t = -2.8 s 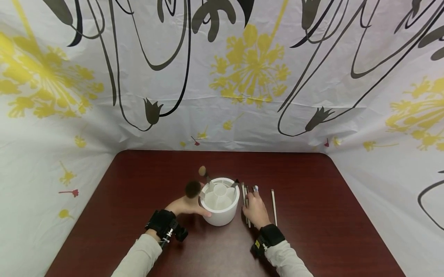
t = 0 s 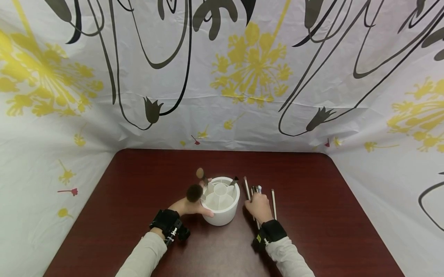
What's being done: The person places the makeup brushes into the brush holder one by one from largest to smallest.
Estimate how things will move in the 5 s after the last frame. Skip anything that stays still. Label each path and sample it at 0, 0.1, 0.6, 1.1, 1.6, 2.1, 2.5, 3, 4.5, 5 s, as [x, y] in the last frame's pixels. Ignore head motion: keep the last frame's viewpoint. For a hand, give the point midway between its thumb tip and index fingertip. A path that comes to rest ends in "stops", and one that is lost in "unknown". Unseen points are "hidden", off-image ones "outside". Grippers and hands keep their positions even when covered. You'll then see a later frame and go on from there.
slim white brush with tapered brown bristles: [249, 197] [249, 196] [250, 194] [252, 189] [252, 186] [252, 181] [250, 178] [248, 177] [240, 186] [238, 187]
right hand: [254, 205] [254, 205] [253, 203] [254, 198] [253, 193] [252, 188] [250, 182] [247, 182] [243, 190] [241, 192]

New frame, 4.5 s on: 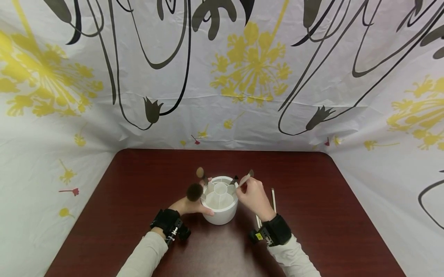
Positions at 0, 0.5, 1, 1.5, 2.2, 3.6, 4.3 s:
slim white brush with tapered brown bristles: [240, 185] [238, 186] [234, 193] [234, 198] stops
right hand: [243, 189] [241, 191] [241, 190] [257, 185] [268, 187] [268, 203] [268, 204]

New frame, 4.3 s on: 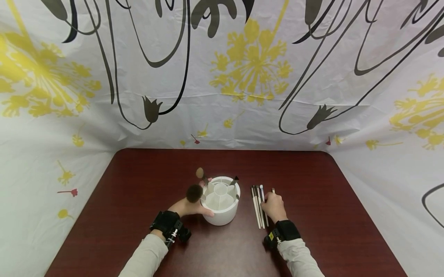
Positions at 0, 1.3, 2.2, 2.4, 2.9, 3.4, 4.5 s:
slim white brush with pale blue tip: [264, 205] [268, 192] [263, 182] [261, 180] [254, 178] [250, 180] [244, 186]
right hand: [268, 204] [270, 192] [268, 183] [266, 181] [258, 179] [252, 182] [247, 188]

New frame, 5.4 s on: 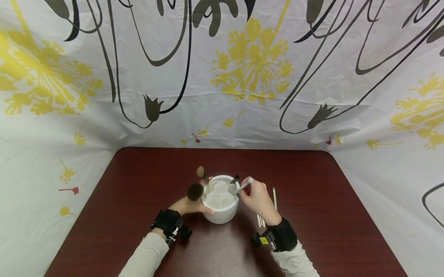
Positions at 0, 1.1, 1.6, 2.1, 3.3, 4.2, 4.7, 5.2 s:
slim white brush with small brown tip: [262, 212] [262, 212] [262, 212] [262, 212] [262, 205] stops
right hand: [244, 190] [257, 185] [266, 187] [267, 190] [265, 205] stops

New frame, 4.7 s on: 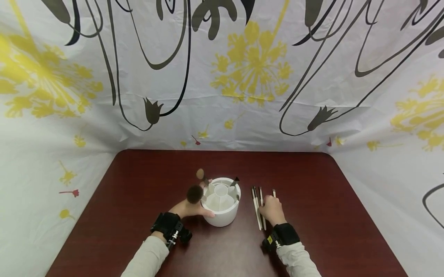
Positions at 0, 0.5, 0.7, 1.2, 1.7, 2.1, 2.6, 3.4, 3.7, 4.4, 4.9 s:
slim white brush with small brown tip: [263, 208] [264, 205] [263, 203] [260, 196] [259, 192] [257, 187] [254, 181] [249, 178] [248, 180] [245, 180] [243, 181]
right hand: [267, 209] [267, 206] [266, 203] [264, 198] [263, 193] [262, 189] [256, 183] [251, 181] [250, 182] [247, 184] [245, 185]

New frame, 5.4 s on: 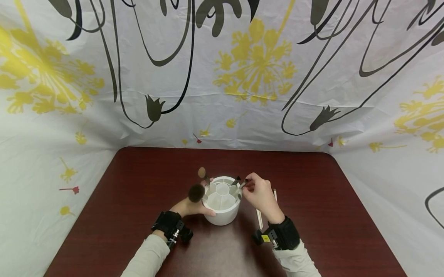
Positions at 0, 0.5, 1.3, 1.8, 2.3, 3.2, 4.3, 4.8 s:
right hand: [247, 186] [256, 182] [271, 191] [268, 198] [267, 204] [260, 211] [263, 214] [264, 215]

